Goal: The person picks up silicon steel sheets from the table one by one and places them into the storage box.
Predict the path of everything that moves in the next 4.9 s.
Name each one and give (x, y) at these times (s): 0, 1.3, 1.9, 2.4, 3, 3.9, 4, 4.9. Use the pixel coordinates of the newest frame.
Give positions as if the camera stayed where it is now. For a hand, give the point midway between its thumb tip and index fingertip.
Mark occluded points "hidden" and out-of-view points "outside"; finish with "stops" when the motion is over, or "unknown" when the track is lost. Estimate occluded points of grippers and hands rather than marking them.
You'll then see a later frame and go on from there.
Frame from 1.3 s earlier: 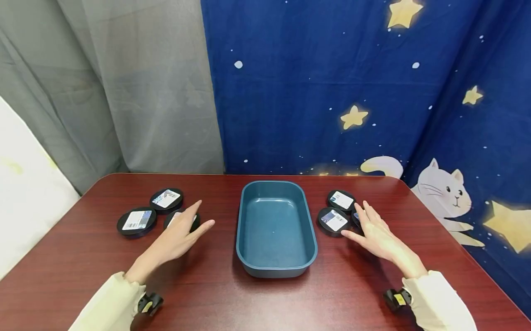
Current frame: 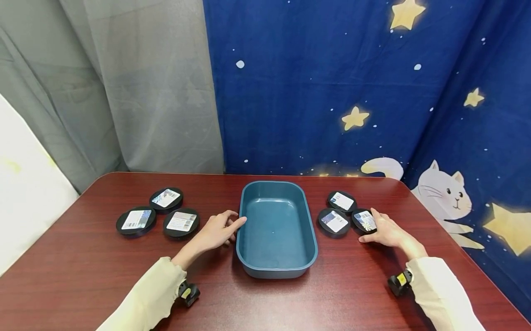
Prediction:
black round disc with white label: (364, 222) (363, 222) (364, 221) (352, 211) (316, 204) (285, 202) (283, 202) (275, 207)
right hand: (362, 225) (360, 226) (363, 226) (351, 213) (313, 205) (281, 203) (279, 202) (272, 206)

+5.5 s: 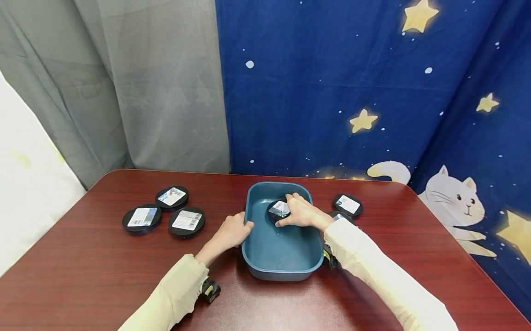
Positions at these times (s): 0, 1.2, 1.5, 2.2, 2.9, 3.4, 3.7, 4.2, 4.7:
right hand: (277, 211) (274, 213) (278, 201) (308, 187) (340, 207) (344, 219) (338, 228) stops

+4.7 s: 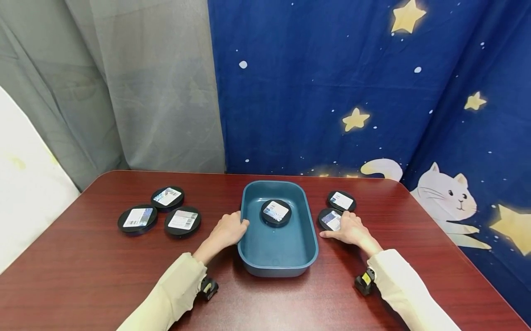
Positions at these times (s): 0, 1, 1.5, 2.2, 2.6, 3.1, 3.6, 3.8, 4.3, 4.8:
black round disc with white label: (332, 222) (335, 222) (337, 215) (332, 204) (324, 200) (310, 197) (294, 198) (291, 197) (285, 197) (281, 199)
right hand: (331, 227) (337, 227) (336, 217) (330, 206) (320, 202) (305, 199) (291, 199) (286, 200) (282, 199) (278, 200)

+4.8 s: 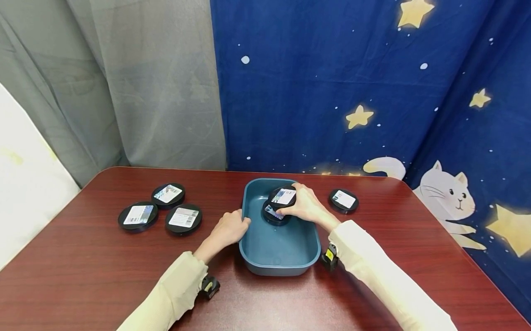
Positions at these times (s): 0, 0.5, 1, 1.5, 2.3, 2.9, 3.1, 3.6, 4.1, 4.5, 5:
right hand: (280, 199) (275, 201) (274, 202) (273, 206) (274, 209) (276, 202) (280, 197) (294, 188) (313, 187) (328, 188) (342, 189)

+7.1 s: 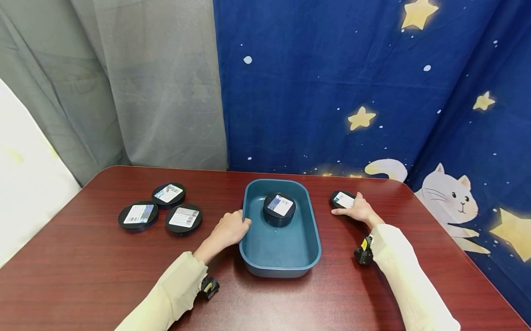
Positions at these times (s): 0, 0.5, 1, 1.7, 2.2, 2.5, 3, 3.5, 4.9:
black round disc with white label: (344, 202) (345, 202) (351, 199) (355, 198) (348, 194) (340, 189) (325, 185) (305, 186) (279, 198)
right hand: (342, 202) (342, 205) (349, 202) (353, 200) (346, 195) (339, 191) (323, 187) (301, 187) (276, 198)

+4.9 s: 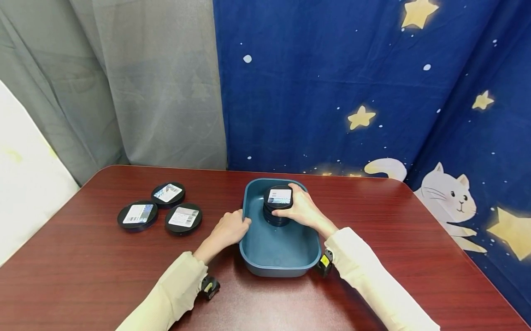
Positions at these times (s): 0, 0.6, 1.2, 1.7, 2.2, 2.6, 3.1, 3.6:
left hand: (241, 222) (241, 222) (241, 222) (241, 222) (241, 222) (243, 220) (224, 207) (186, 216)
right hand: (276, 198) (276, 199) (276, 200) (294, 193) (305, 216) stops

